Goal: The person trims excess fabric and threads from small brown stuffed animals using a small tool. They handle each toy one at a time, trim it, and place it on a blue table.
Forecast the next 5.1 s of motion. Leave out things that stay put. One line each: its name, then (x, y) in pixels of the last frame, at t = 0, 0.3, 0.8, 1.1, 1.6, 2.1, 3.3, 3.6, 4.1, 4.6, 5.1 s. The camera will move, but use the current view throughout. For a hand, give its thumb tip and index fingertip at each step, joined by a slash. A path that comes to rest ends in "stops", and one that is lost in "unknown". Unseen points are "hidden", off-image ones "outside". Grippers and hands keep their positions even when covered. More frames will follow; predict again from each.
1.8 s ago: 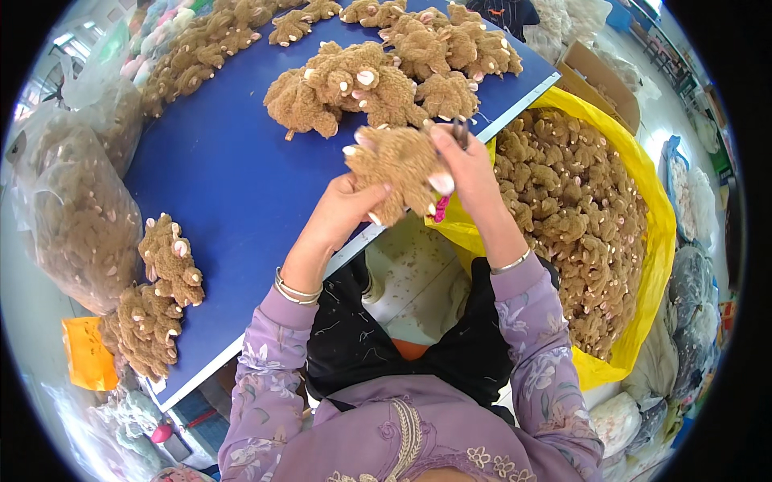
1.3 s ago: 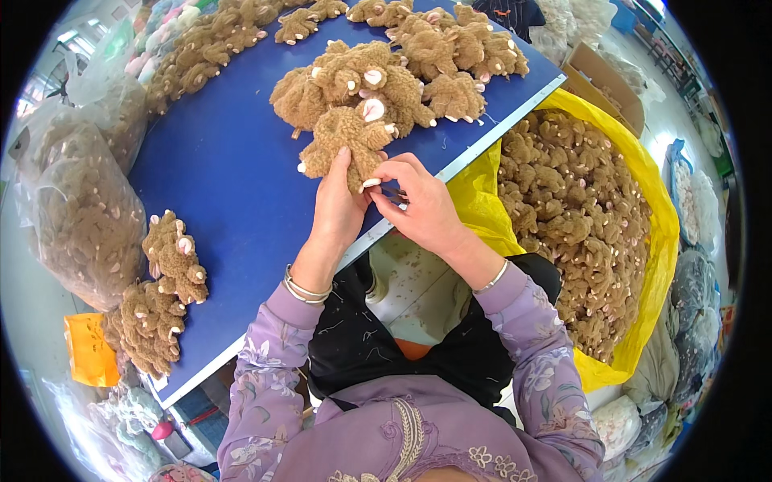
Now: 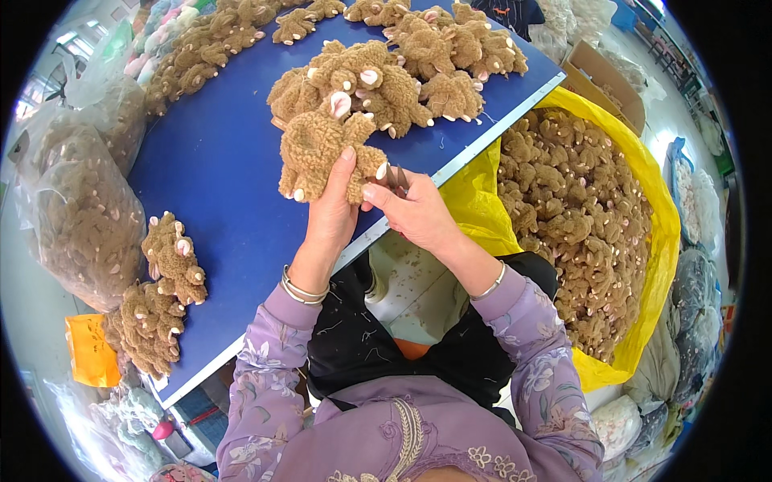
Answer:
small thread snips with pink tassel: (396, 184) (396, 190) (389, 220) (438, 155) (447, 149) (440, 154) (434, 136) (433, 132) (445, 145) (449, 133) (455, 132)
brown plush bunny: (328, 152) (326, 152) (336, 151) (370, 160) (385, 141) (379, 148) (149, 176) stops
brown plush bunny: (394, 96) (394, 96) (394, 96) (394, 96) (394, 96) (394, 96) (394, 96) (384, 118) (358, 155) (395, 165) (405, 162)
left hand: (346, 152)/(358, 147) (350, 148)/(352, 140) (359, 155)/(359, 144) (395, 177)/(394, 155) (397, 174)/(397, 175) (380, 161)/(388, 161) (323, 164)/(327, 151) (354, 147)/(359, 137) (372, 173)/(372, 149) (389, 186)/(401, 180) (398, 203)/(401, 191)
right hand: (369, 187)/(366, 195) (368, 195)/(374, 181) (371, 217)/(368, 205) (406, 160)/(410, 151) (417, 161)/(412, 141) (408, 163)/(411, 149) (406, 144)/(411, 130) (408, 144)/(421, 142) (409, 150)/(417, 152) (423, 141)/(415, 141) (421, 143)/(417, 125)

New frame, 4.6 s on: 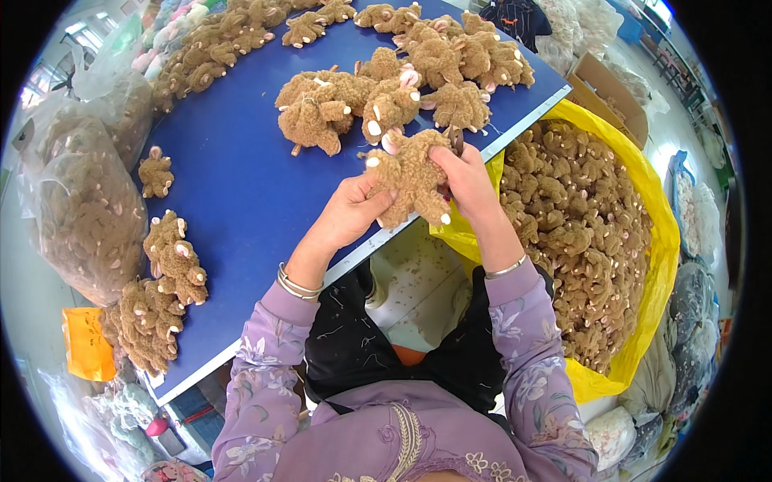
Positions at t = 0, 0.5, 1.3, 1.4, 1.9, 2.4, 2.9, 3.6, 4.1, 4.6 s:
small thread snips with pink tassel: (456, 143) (462, 143) (457, 149) (453, 154) (422, 168) (428, 172) (430, 173) (441, 166) (441, 174) (433, 165)
brown plush bunny: (408, 176) (419, 173) (398, 159) (402, 159) (376, 136) (389, 178) (349, 156) (370, 162) (359, 162) (365, 157)
left hand: (395, 194)/(407, 188) (403, 211)/(407, 199) (385, 183)/(391, 174) (384, 180)/(389, 173) (371, 169)/(371, 147) (366, 165)/(371, 154) (335, 152)/(346, 146) (352, 156)/(363, 152) (338, 152)/(350, 148) (339, 148)/(349, 138)
right hand: (431, 151)/(422, 150) (428, 152)/(425, 134) (428, 148)/(428, 154) (428, 148)/(429, 154) (399, 169)/(400, 161) (406, 172)/(404, 171) (404, 167)/(413, 164) (408, 168)/(414, 157) (413, 174)/(419, 170) (402, 170)/(407, 180)

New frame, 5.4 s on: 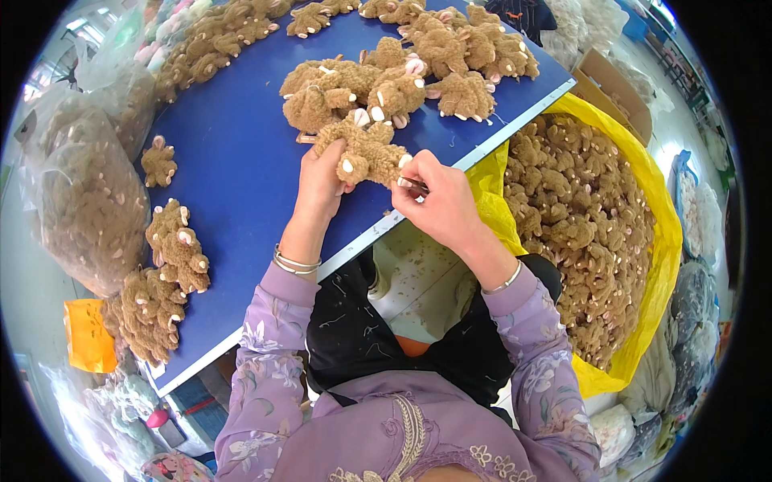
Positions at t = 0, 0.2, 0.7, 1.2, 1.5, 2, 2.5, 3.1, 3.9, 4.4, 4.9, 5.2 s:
small thread snips with pink tassel: (415, 188) (416, 202) (449, 168) (453, 157) (423, 198) (449, 176) (461, 146) (454, 149) (458, 144) (485, 135) (579, 136) (435, 152)
brown plush bunny: (362, 149) (354, 154) (373, 147) (377, 151) (354, 159) (387, 166) (401, 132) (392, 139) (409, 155) (433, 161) (638, 117) hidden
left hand: (341, 138)/(351, 141) (330, 133)/(342, 128) (347, 132)/(359, 124) (355, 138)/(365, 137) (331, 129)/(344, 125) (361, 138)/(376, 145) (397, 162)/(391, 142) (374, 147)/(384, 144) (394, 161)/(397, 158) (416, 218)/(418, 231) (414, 193)/(427, 182) (243, 105)/(234, 95)
right hand: (397, 184)/(413, 179) (393, 194)/(412, 190) (414, 167)/(427, 167) (420, 163)/(431, 161) (400, 197)/(413, 191) (433, 152)/(428, 148) (430, 146)/(428, 137) (426, 151)/(428, 157) (434, 147)/(431, 148) (457, 139)/(452, 136) (597, 125)/(561, 105) (412, 150)/(412, 153)

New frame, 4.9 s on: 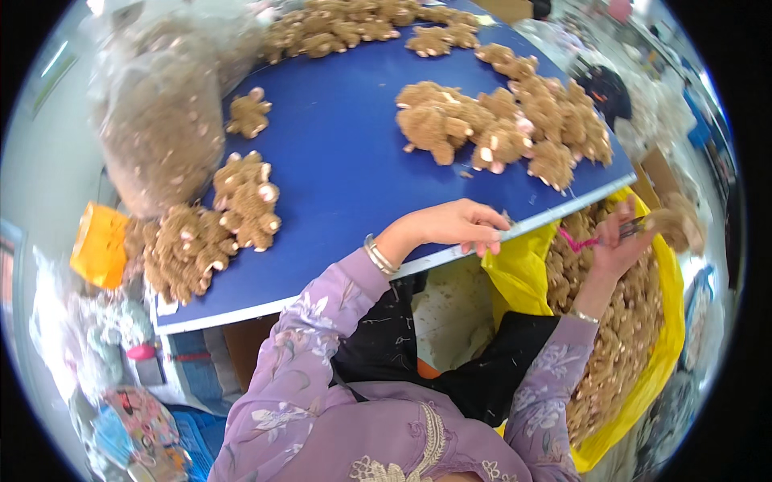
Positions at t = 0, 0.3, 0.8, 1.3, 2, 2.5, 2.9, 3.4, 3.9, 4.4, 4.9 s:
small thread snips with pink tassel: (630, 228) (516, 205) (529, 197) (531, 189) (530, 188) (529, 191) (515, 193) (515, 197) (523, 200) (526, 197) (526, 204)
brown plush bunny: (249, 113) (249, 113) (278, 96) (288, 173) (124, 203) (154, 212) hidden hidden hidden hidden hidden
brown plush bunny: (432, 129) (432, 129) (432, 129) (432, 129) (432, 129) (432, 129) (432, 129) (432, 129) (428, 149) (455, 192) (483, 201)
small bunch of brown plush bunnies: (247, 200) (247, 200) (247, 200) (268, 198) (198, 242) stops
brown plush bunny: (502, 142) (502, 142) (502, 142) (502, 142) (502, 142) (502, 142) (502, 142) (502, 142) (493, 158) (542, 177) (542, 177)
left hand: (495, 234)/(503, 228) (362, 98)/(354, 85) (282, 117)/(277, 109) (299, 184)/(295, 165) (143, 202)/(129, 193) (167, 207)/(145, 194) (317, 283)/(345, 269) (508, 405)/(560, 399) (444, 129)/(431, 109) (453, 208)/(454, 159) (463, 195)/(468, 183)
right hand: (646, 223)/(624, 198) (499, 197)/(497, 199) (507, 191)/(504, 195) (510, 184)/(506, 188) (511, 184)/(507, 187) (508, 187)/(505, 190) (497, 188)/(492, 193) (501, 188)/(490, 199) (516, 185)/(499, 195) (523, 181)/(503, 182) (520, 196)/(503, 191)

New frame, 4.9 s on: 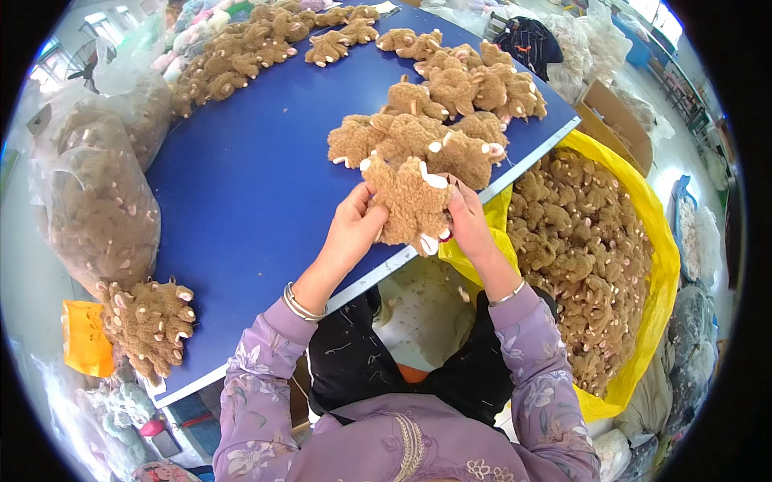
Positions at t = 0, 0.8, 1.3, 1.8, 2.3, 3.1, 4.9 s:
small thread snips with pink tassel: (455, 190) (475, 194) (467, 197) (465, 215) (481, 196) (491, 224) (501, 173)
brown plush bunny: (408, 201) (414, 192) (406, 197) (411, 211) (404, 200) (365, 210) (440, 219)
left hand: (385, 201)/(390, 186) (391, 187)/(395, 171) (384, 187)/(394, 173) (396, 197)/(401, 179) (384, 181)/(388, 162) (359, 175)/(369, 175) (427, 214)/(435, 203)
right hand: (444, 185)/(427, 183) (447, 202)/(449, 189) (447, 202)/(445, 181) (442, 214)/(448, 208) (449, 194)/(451, 200) (451, 238)/(454, 216) (474, 171)/(472, 183)

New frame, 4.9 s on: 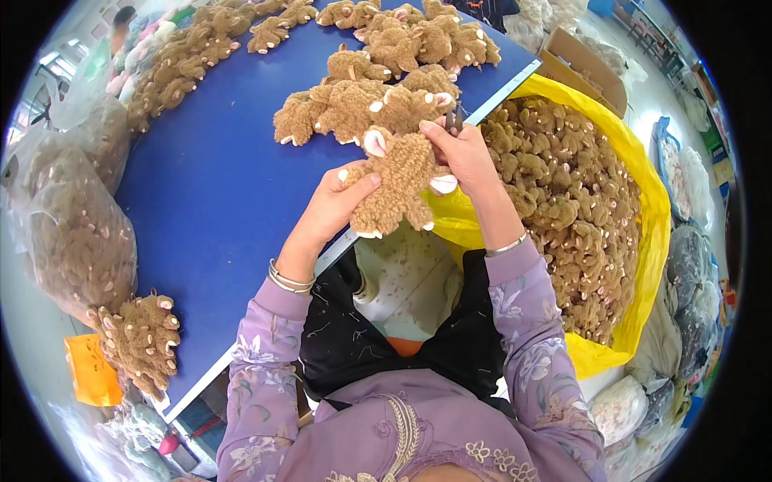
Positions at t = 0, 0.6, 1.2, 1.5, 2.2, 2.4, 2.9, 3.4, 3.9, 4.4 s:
small thread snips with pink tassel: (454, 123) (445, 130) (440, 133) (439, 135) (436, 139) (437, 140) (431, 145) stops
brown plush bunny: (396, 181) (403, 161) (406, 180) (394, 165) (394, 168) (393, 170) (390, 170) (388, 169) (384, 171) (385, 175)
left hand: (379, 178)/(389, 166) (396, 201)/(390, 217) (418, 236)/(413, 245) (406, 193)/(406, 172) (389, 200)/(394, 173) (389, 200)/(392, 173) (388, 202)/(393, 168) (389, 196)/(393, 160) (384, 194)/(386, 165) (382, 203)/(389, 170)
right hand: (424, 125)/(424, 138) (417, 136)/(408, 133) (415, 137)/(407, 138) (411, 138)/(400, 135) (405, 142)/(397, 140) (407, 143)/(398, 139) (408, 148)/(408, 157) (404, 149)/(401, 148) (399, 151)/(396, 144) (401, 153)/(402, 150)

